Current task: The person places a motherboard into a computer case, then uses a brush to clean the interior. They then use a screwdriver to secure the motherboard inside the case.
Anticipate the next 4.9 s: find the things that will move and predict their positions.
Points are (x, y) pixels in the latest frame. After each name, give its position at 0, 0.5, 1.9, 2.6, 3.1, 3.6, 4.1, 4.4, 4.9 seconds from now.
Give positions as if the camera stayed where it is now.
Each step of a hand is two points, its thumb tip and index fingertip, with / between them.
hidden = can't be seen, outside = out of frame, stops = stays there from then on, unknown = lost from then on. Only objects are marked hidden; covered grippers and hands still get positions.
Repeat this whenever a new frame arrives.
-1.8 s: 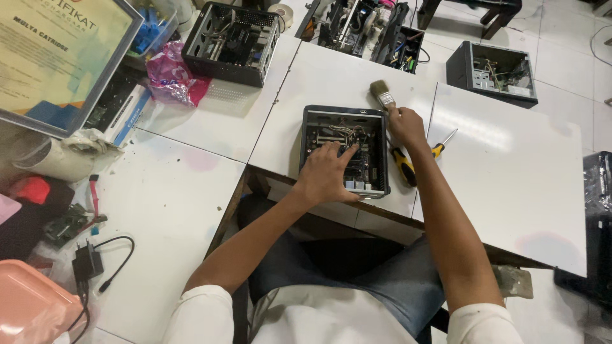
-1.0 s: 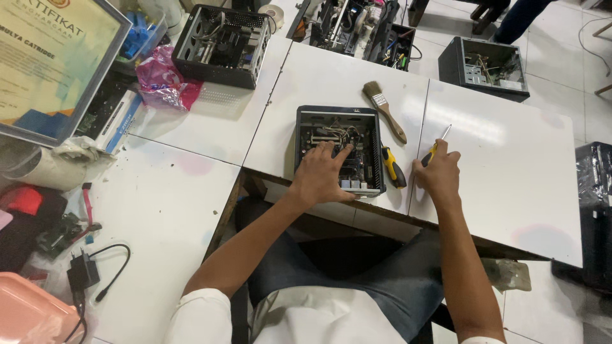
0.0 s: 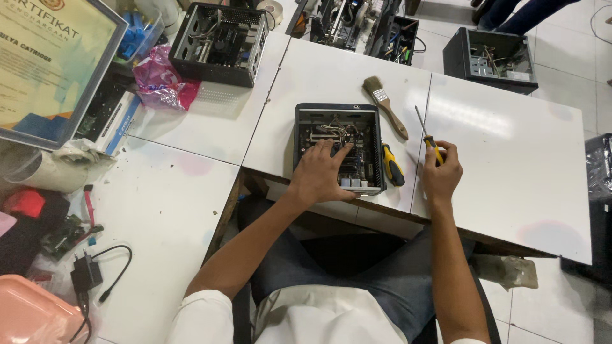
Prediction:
smaller yellow and black screwdriver: (429, 141) (419, 144) (414, 146) (412, 149) (401, 137) stops
larger yellow and black screwdriver: (389, 158) (389, 158) (389, 158) (389, 158) (382, 160) (396, 147) (402, 144) (404, 144) (411, 149)
left hand: (355, 197)/(350, 145) (354, 198)/(350, 146) (354, 198)/(351, 146) (360, 198)/(348, 144) (263, 119)/(260, 116) (269, 101)/(268, 98) (267, 101)/(266, 100) (264, 101)/(264, 100) (282, 101)/(282, 88)
right hand: (432, 150)/(435, 145) (420, 151)/(428, 144) (413, 156)/(423, 147) (412, 162)/(421, 159) (387, 183)/(391, 159) (416, 163)/(417, 153) (423, 160)/(424, 151) (423, 160)/(423, 152) (429, 164)/(430, 157)

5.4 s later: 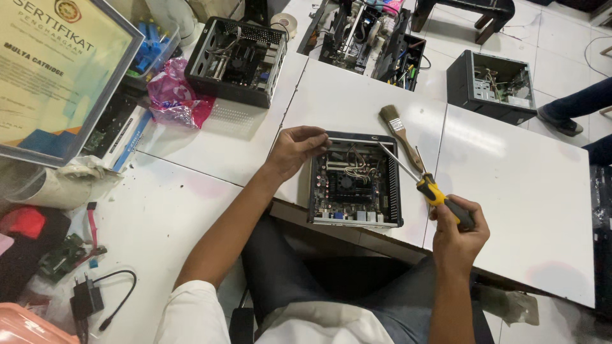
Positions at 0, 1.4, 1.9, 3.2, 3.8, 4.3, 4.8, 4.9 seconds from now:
larger yellow and black screwdriver: (428, 188) (387, 193) (383, 185) (366, 142) (369, 142) (364, 142) stops
left hand: (325, 138)/(324, 131) (335, 148)/(338, 142) (341, 154)/(341, 143) (350, 230)/(364, 175) stops
right hand: (440, 208)/(450, 202) (410, 208)/(412, 200) (405, 199)/(399, 190) (363, 140)/(371, 133) (369, 140)/(376, 133) (361, 139)/(369, 132) (356, 137)/(363, 130) (360, 139)/(363, 130)

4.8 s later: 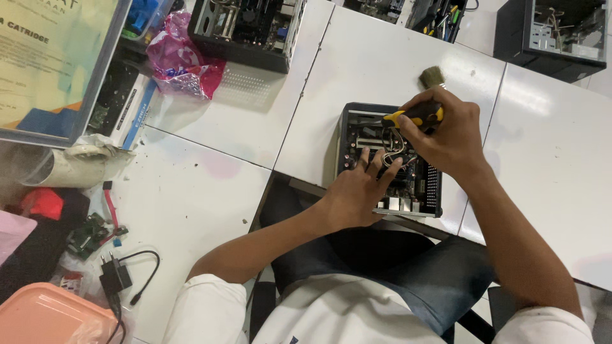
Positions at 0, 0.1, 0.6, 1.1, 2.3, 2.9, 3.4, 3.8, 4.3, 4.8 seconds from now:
larger yellow and black screwdriver: (400, 118) (399, 118) (390, 106) hidden (361, 90) (368, 98) (370, 100) (371, 101) stops
right hand: (394, 116)/(403, 108) (398, 118)/(403, 108) (377, 114)/(387, 99) (341, 78)/(349, 80) (370, 88)/(359, 56) (363, 83)/(367, 69) (371, 101)/(366, 90) (365, 78)/(388, 81) (367, 117)/(356, 81) (362, 82)/(389, 83)

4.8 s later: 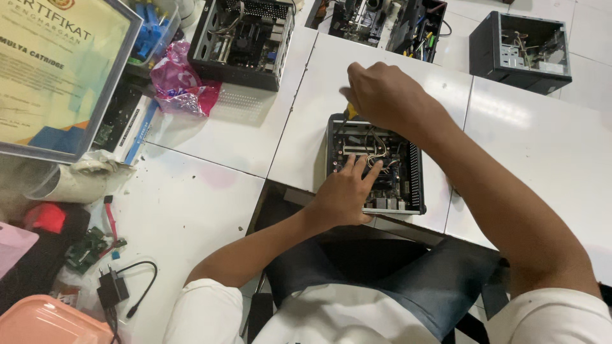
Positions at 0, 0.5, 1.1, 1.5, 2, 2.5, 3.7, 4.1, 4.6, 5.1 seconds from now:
right hand: (343, 92)/(366, 92) (358, 111)/(343, 97) (363, 113)/(351, 94) (367, 110)/(347, 94) (344, 93)/(348, 88) (349, 113)/(341, 90) (349, 93)/(355, 90) (335, 111)/(339, 100) (330, 108)/(361, 115) (340, 102)/(351, 88)

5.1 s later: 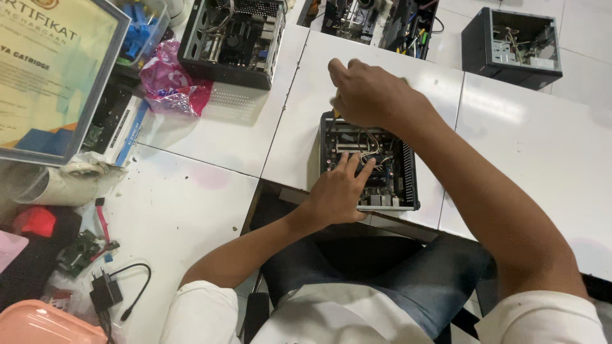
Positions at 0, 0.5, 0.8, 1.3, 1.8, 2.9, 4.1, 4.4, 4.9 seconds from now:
larger yellow and black screwdriver: (337, 113) (340, 108) (332, 111) (361, 105) (393, 98) (397, 134) (391, 139) (389, 140) (391, 145)
left hand: (365, 218)/(373, 159) (365, 216)/(373, 158) (363, 213)/(372, 158) (365, 212)/(373, 159) (387, 210)/(382, 156) (286, 106)/(285, 104) (326, 115)/(325, 106) (327, 124)/(326, 112) (331, 126)/(332, 116)
right hand: (332, 100)/(342, 86) (352, 114)/(332, 92) (329, 98)/(331, 82) (343, 114)/(341, 107) (415, 84)/(413, 84) (418, 130)/(414, 136) (399, 141)/(408, 138) (400, 139)/(406, 138) (403, 146)/(410, 144)

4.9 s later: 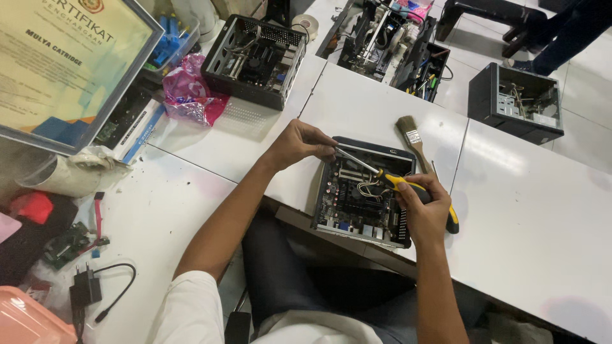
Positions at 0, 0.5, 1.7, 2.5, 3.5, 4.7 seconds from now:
larger yellow and black screwdriver: (390, 180) (391, 180) (451, 166) (430, 152) (408, 150) (430, 153)
left hand: (334, 154)/(337, 144) (370, 181)/(377, 161) (373, 236)/(383, 185) (382, 239)/(379, 185) (388, 241)/(374, 190) (373, 194)/(368, 169)
right hand: (401, 183)/(409, 181) (406, 186)/(409, 186) (454, 166)/(473, 161) (430, 157)/(438, 146) (403, 154)/(413, 145) (429, 156)/(447, 146)

